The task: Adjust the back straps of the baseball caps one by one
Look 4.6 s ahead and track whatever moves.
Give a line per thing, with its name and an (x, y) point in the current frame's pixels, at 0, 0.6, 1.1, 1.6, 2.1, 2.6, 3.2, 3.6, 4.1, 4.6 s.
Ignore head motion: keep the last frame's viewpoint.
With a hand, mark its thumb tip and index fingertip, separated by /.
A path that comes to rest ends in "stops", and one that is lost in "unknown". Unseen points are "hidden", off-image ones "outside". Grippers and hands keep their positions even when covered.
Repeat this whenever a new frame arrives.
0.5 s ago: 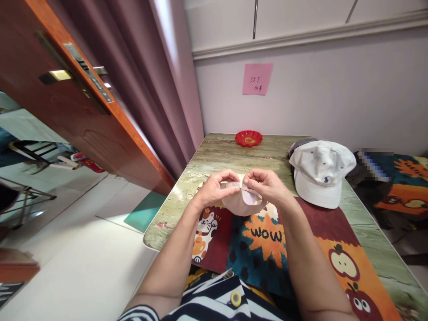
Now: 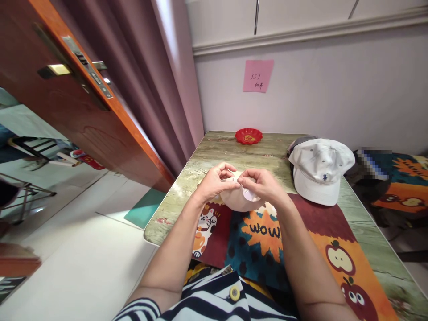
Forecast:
beige baseball cap: (241, 196) (238, 197) (235, 196) (234, 191) (235, 187) (235, 186) (240, 184) (247, 191) (286, 200) (334, 175)
left hand: (242, 186)/(236, 172) (237, 184)/(233, 175) (231, 183)/(229, 174) (219, 193)/(218, 186) (219, 190)/(223, 181) (232, 208)/(233, 202) (228, 184)/(235, 181) (248, 159)/(246, 166) (257, 188)/(258, 186) (308, 148)/(301, 152)
right hand: (239, 180)/(242, 186) (234, 183)/(241, 191) (237, 188)/(238, 190) (248, 195)/(251, 195) (248, 189)/(252, 185) (245, 204)/(242, 190) (256, 175)/(262, 184) (275, 169)/(266, 171) (310, 174)/(302, 175) (374, 149)/(362, 151)

